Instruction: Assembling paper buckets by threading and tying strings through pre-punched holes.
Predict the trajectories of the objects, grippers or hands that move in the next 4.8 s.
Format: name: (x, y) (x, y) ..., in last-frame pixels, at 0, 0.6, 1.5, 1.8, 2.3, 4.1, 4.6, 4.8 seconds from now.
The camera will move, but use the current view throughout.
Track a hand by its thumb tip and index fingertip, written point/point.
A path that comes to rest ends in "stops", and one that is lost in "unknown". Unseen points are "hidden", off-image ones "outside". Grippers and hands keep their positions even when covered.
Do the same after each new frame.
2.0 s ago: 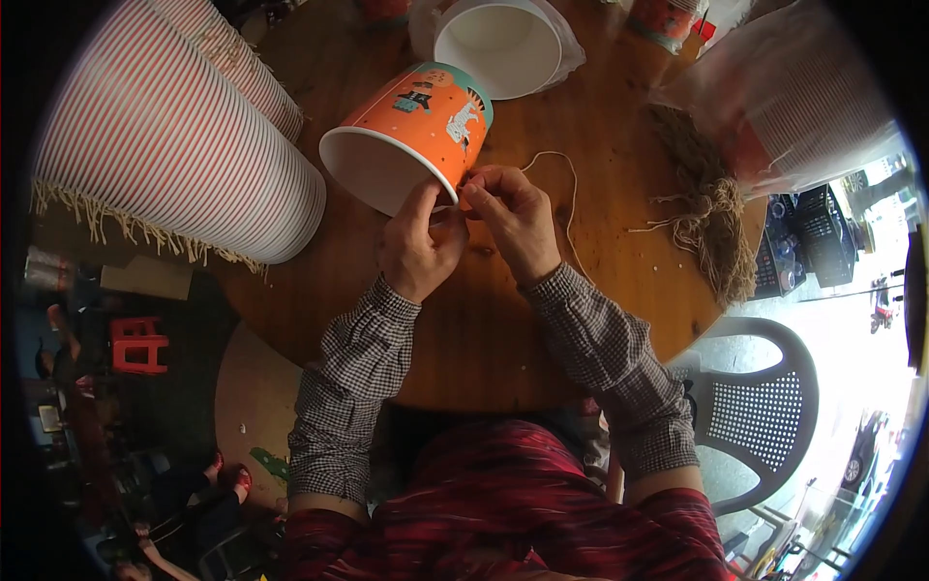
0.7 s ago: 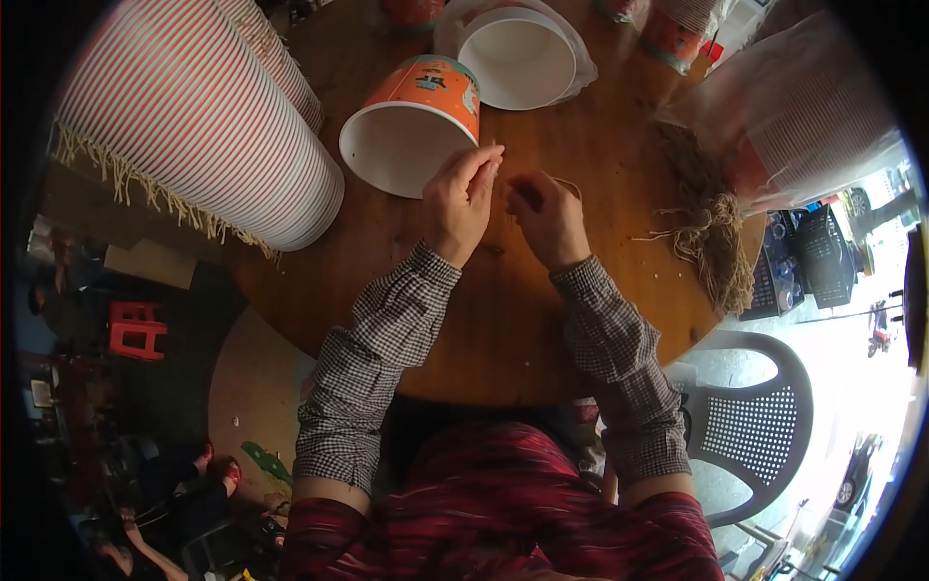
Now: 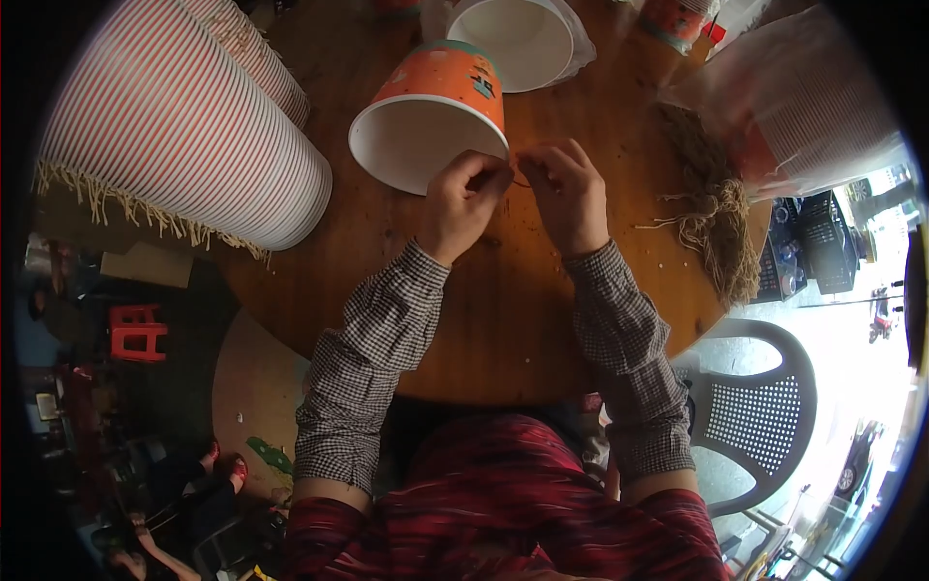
left hand: (507, 175)/(507, 166) (494, 158)/(504, 157) (501, 167)/(502, 158) (498, 165)/(496, 166) (518, 186)/(519, 175) (504, 168)/(508, 160) stops
right hand: (529, 165)/(527, 154) (526, 177)/(526, 162) (538, 166)/(546, 168) (540, 169)/(550, 175) (525, 175)/(536, 185) (523, 175)/(525, 177) (525, 177)/(529, 177) (520, 181)/(525, 177)

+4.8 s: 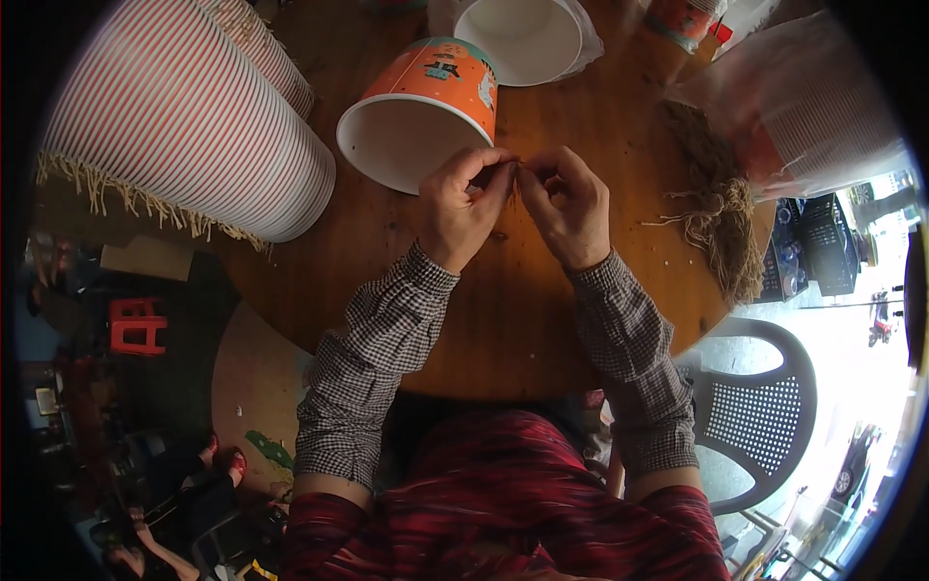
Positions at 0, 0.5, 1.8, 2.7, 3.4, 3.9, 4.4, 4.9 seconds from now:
piece of twine: (517, 168) (515, 180) (517, 184) (515, 191) (526, 179) (519, 164) (509, 153) (502, 224)
left hand: (507, 166)/(509, 151) (505, 171)/(507, 171) (506, 159)/(515, 161) (507, 168)/(513, 163) (511, 171)/(514, 164) (520, 175)/(526, 180) (513, 174)/(526, 173) (516, 172)/(521, 172)
right hand: (528, 174)/(533, 170) (527, 179)/(532, 168) (523, 171)/(525, 161) (533, 160)/(529, 165) (548, 162)/(546, 167) (546, 162)/(546, 168) (533, 172)/(539, 168) (464, 300)/(451, 274)

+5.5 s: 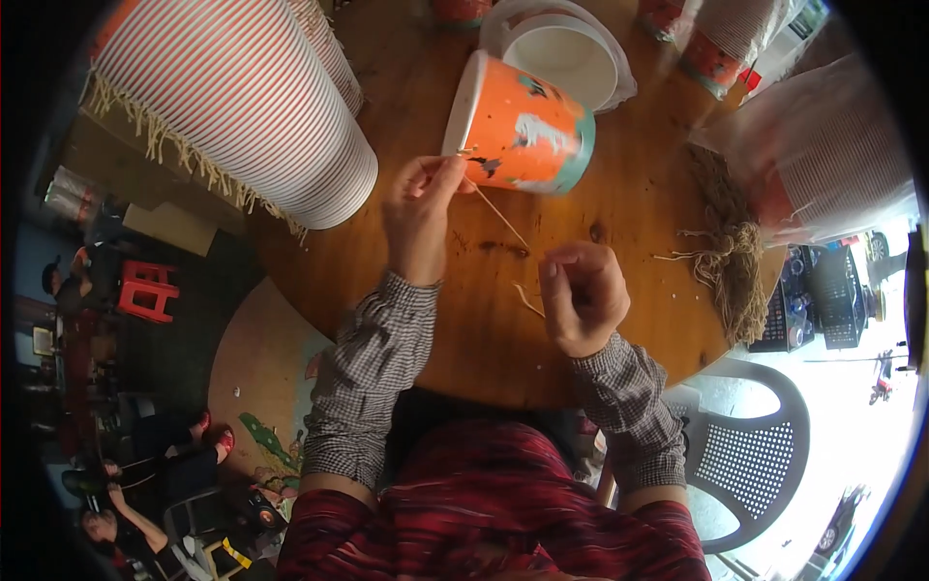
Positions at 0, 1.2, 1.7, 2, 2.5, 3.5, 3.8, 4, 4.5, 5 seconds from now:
orange paper bucket: (518, 126) (561, 244) (521, 211) (514, 232) (511, 292) stops
piece of twine: (504, 221) (440, 369) (480, 344) (573, 240) (579, 300) (530, 327) (487, 275) (497, 260) (497, 261) (713, 281)
left hand: (459, 159)/(464, 161) (461, 261)/(470, 268) (442, 237)/(447, 246) (408, 233)/(409, 234) (549, 314)/(555, 278) (524, 344)/(508, 334) (553, 345)/(523, 336) (558, 335)/(531, 334) (548, 343)/(544, 345) (541, 358)/(556, 335)
right hand: (551, 263)/(555, 256) (436, 462)/(407, 457) (549, 476)/(527, 468) (806, 313)/(801, 293) (665, 259)/(652, 237) (561, 350)/(554, 345) (553, 353)/(553, 345) (553, 348)/(556, 338) (569, 348)/(576, 342) (812, 310)/(802, 294)

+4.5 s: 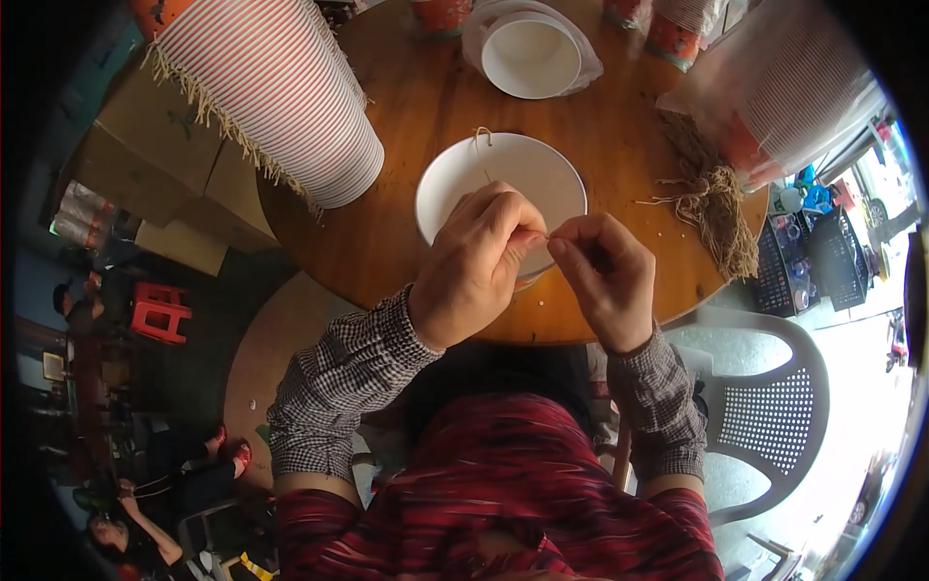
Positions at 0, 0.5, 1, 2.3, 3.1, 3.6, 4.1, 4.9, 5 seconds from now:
orange paper bucket: (501, 208) (501, 208) (490, 202) (518, 199) (500, 177) stops
piece of twine: (488, 171) (671, 175) (528, 250) (584, 139) (517, 193) (521, 175) (520, 176) (519, 166) (512, 166)
left hand: (538, 236)/(533, 232) (535, 253)/(542, 222) (501, 240)/(513, 213) (523, 254)/(521, 246) (492, 166)/(499, 159) (504, 184)/(498, 160) (503, 189)/(503, 170) (505, 185)/(513, 194) (504, 183)/(513, 193)
right hand: (558, 243)/(563, 238) (768, 182)/(755, 171) (548, 256)/(552, 254) (564, 186)/(565, 171) (504, 190)/(501, 185) (518, 153)/(515, 150) (524, 147)/(524, 155) (563, 137)/(553, 123) (568, 154)/(559, 140)

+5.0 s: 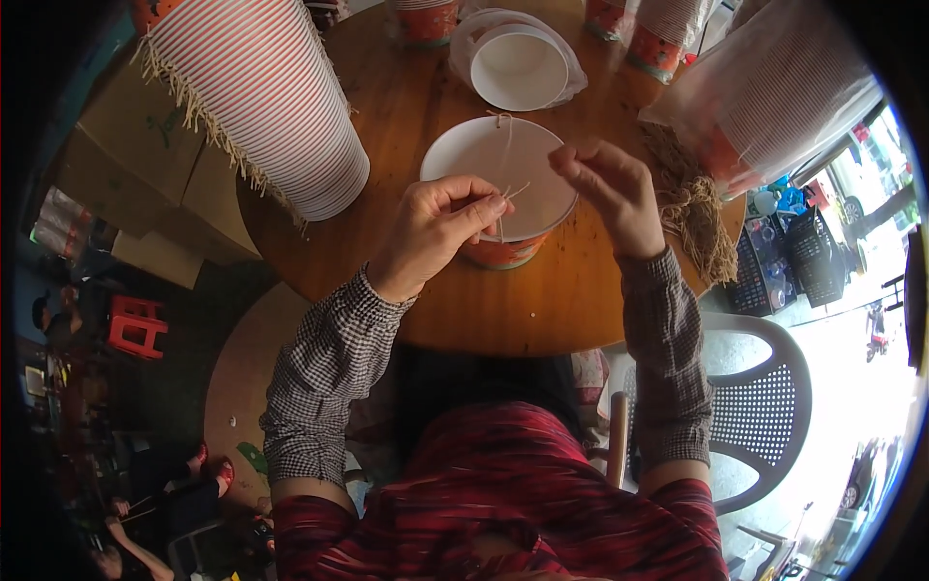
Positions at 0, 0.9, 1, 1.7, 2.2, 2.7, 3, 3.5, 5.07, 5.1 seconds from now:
orange paper bucket: (501, 190) (501, 190) (501, 190) (521, 198) (515, 198) (510, 197) (526, 198) (531, 204) (513, 214) (512, 215)
piece of twine: (509, 182) (515, 194) (505, 195) (526, 167) (532, 170) (528, 171) (531, 167) (540, 170) (536, 160) (535, 161)
left hand: (502, 199)/(510, 208) (494, 216)/(490, 215) (485, 217)/(479, 216) (485, 219)/(496, 217) (477, 205)/(480, 204) (479, 215)/(486, 205) (479, 213)/(489, 217) (488, 210)/(505, 212) (522, 227)/(504, 202) (520, 225)/(507, 204)
right hand: (564, 170)/(554, 156) (554, 180)/(559, 175) (557, 196)/(563, 187) (505, 221)/(502, 209) (501, 223)/(503, 213) (511, 221)/(513, 211) (513, 225)/(514, 206) (520, 222)/(518, 208) (529, 203)/(532, 196) (528, 204)/(530, 196)

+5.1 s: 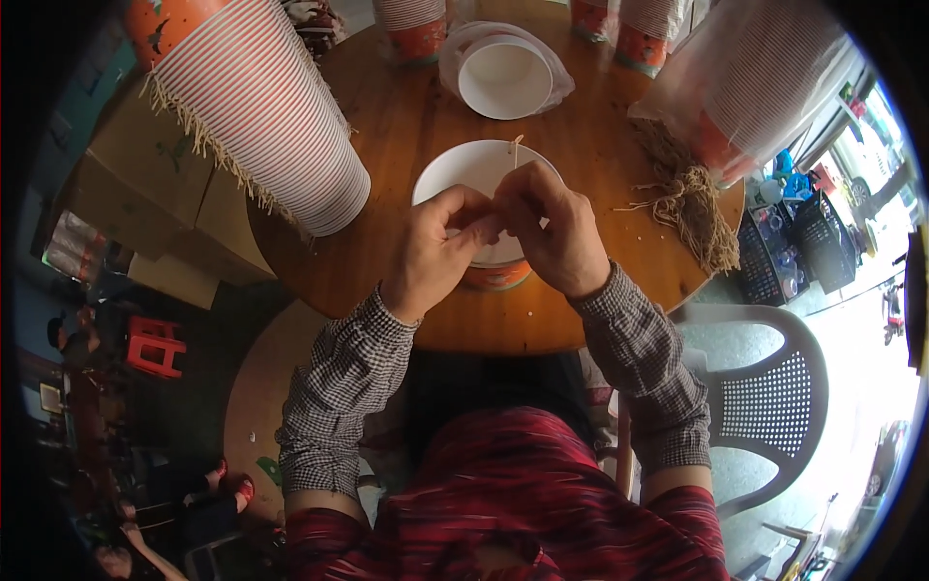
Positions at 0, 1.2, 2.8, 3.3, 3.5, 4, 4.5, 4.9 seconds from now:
orange paper bucket: (491, 214) (508, 203) hidden hidden hidden (194, 18) stops
piece of twine: (514, 163) (532, 266) hidden hidden hidden hidden hidden hidden
left hand: (504, 223)/(492, 206) (500, 261)/(509, 247) (448, 237)/(437, 208) (448, 234)/(435, 209) (442, 236)/(429, 210) (449, 231)/(437, 205) (433, 226)/(425, 205) (436, 221)/(423, 194)
right hand: (511, 203)/(512, 195) (584, 288)/(572, 262) unknown

